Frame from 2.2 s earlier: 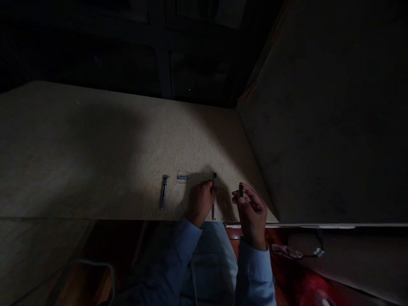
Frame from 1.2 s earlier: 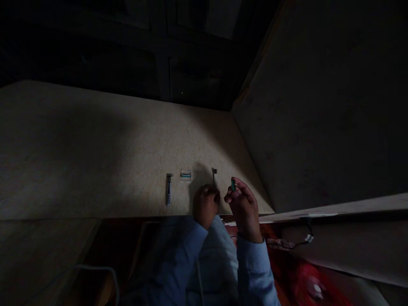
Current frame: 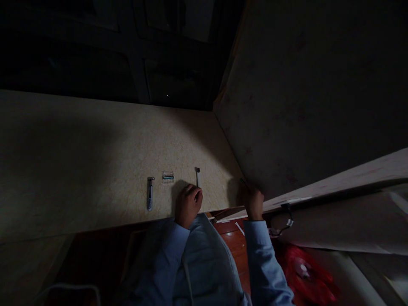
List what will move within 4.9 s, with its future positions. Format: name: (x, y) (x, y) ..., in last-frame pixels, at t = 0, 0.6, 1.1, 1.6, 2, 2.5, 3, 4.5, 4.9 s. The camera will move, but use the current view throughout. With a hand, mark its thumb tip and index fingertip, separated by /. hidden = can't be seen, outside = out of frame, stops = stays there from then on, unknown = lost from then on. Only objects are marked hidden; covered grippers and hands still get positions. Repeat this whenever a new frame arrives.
left hand: (200, 192)/(203, 194) (200, 192)/(203, 193) (200, 193)/(204, 195) (200, 193)/(204, 195) (200, 193)/(204, 195) (200, 193)/(204, 195) (200, 193)/(204, 195) (154, 188)/(154, 183) (155, 186)/(154, 182)
right hand: (244, 187)/(241, 185) (243, 188)/(242, 187) (241, 187)/(242, 186) (242, 187)/(242, 185) (241, 188)/(242, 186) (241, 188)/(241, 186) (241, 188)/(242, 185) (240, 186)/(243, 185) (198, 193)/(200, 192)

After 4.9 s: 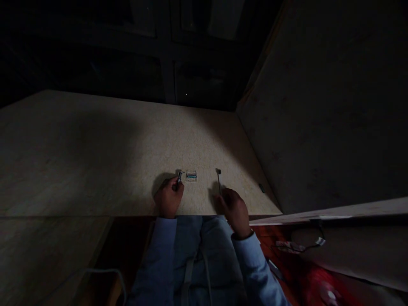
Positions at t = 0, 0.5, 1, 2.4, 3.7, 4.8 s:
slim toothbrush with dark bristles: (220, 188) (231, 190) (243, 188) (240, 189) (251, 189) (251, 189)
right hand: (221, 194)/(222, 194) (233, 195)/(233, 195) (245, 194)/(243, 193) (240, 193)/(241, 189) (208, 181)/(205, 180) (197, 176)/(196, 178)

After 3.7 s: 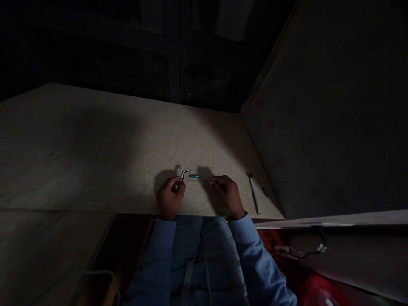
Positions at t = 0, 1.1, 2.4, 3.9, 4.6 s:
silver and dark razor handle: (179, 182) (180, 183) (211, 203) (212, 212) (211, 216)
razor cartridge with teal strip and shiny blades: (194, 177) (197, 177) (222, 191) (233, 198) (232, 202)
left hand: (182, 182)/(181, 178) (183, 184)/(183, 180) (222, 194)/(219, 203) (216, 195)/(221, 210) (217, 204)/(218, 222)
right hand: (211, 182)/(209, 180) (201, 177)/(200, 178) (224, 193)/(222, 195) (231, 209)/(230, 189) (235, 218)/(229, 193)

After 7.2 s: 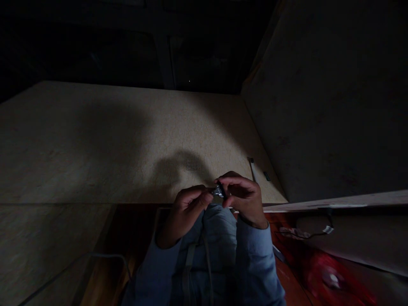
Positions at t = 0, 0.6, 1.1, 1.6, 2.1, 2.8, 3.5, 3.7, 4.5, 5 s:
silver and dark razor handle: (210, 196) (211, 197) (204, 199) (209, 199) (210, 198) (215, 193) (217, 193) (221, 191) (242, 189) (239, 190)
razor cartridge with teal strip and shiny blades: (222, 190) (226, 191) (216, 184) (219, 180) (220, 180) (222, 183) (223, 181) (225, 180) (239, 178) (238, 174)
left hand: (214, 193)/(206, 211) (213, 193)/(216, 207) (207, 182)/(211, 197) (211, 181)/(216, 196) (212, 181)/(218, 195) (215, 184)/(218, 197) (217, 186)/(222, 193) (222, 185)/(226, 191) (244, 189)/(239, 183) (245, 184)/(240, 182)
right hand: (222, 207)/(220, 182) (228, 205)/(225, 181) (219, 193)/(218, 182) (221, 185)/(217, 180) (221, 184)/(219, 178) (228, 188)/(222, 182) (229, 190)/(227, 181) (232, 192)/(230, 185) (246, 194)/(242, 188) (243, 198)/(239, 188)

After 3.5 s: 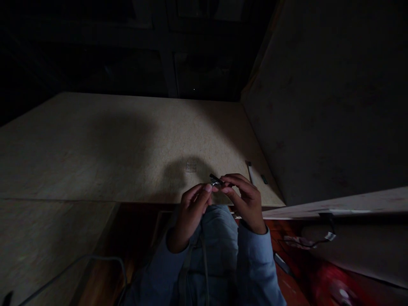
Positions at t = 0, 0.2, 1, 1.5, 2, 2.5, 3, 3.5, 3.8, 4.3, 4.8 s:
silver and dark razor handle: (209, 190) (213, 188) (234, 189) (232, 190) (240, 183) (240, 175) stops
razor cartridge with teal strip and shiny blades: (216, 179) (218, 179) (233, 179) (232, 175) (237, 165) stops
clear plastic cartridge cover: (191, 167) (191, 167) (191, 167) (191, 167) (191, 167) (191, 167) (191, 168) (203, 169) (208, 171) hidden hidden
left hand: (210, 184)/(217, 192) (215, 183)/(220, 190) (238, 189)/(235, 184) (238, 184)/(236, 183) (236, 182)/(232, 177) (206, 178)/(209, 175) (193, 174)/(189, 158) (200, 176)/(201, 159) (205, 179)/(206, 161) (207, 181)/(208, 174) (205, 180)/(209, 176)
right hand: (222, 188)/(220, 180) (226, 191)/(223, 185) (240, 193)/(236, 189) (237, 198)/(233, 188) (240, 183)/(237, 183) (242, 178)/(240, 181) (223, 182)/(219, 182) (202, 175)/(205, 166) (205, 175)/(208, 167) (255, 165)/(259, 169) unknown

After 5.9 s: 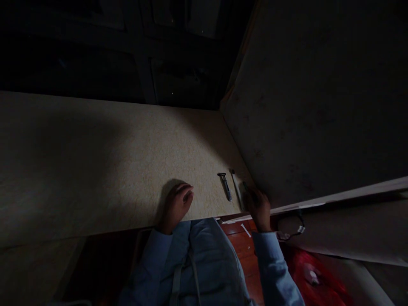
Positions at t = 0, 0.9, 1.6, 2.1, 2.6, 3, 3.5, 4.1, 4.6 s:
right hand: (249, 193)/(248, 190) (191, 203)/(188, 203) (191, 202)/(187, 203) (191, 202)/(188, 203) (191, 202)/(188, 200) (178, 221)/(184, 192) (177, 219)/(184, 191) (179, 215)/(185, 190) (175, 222)/(184, 189)

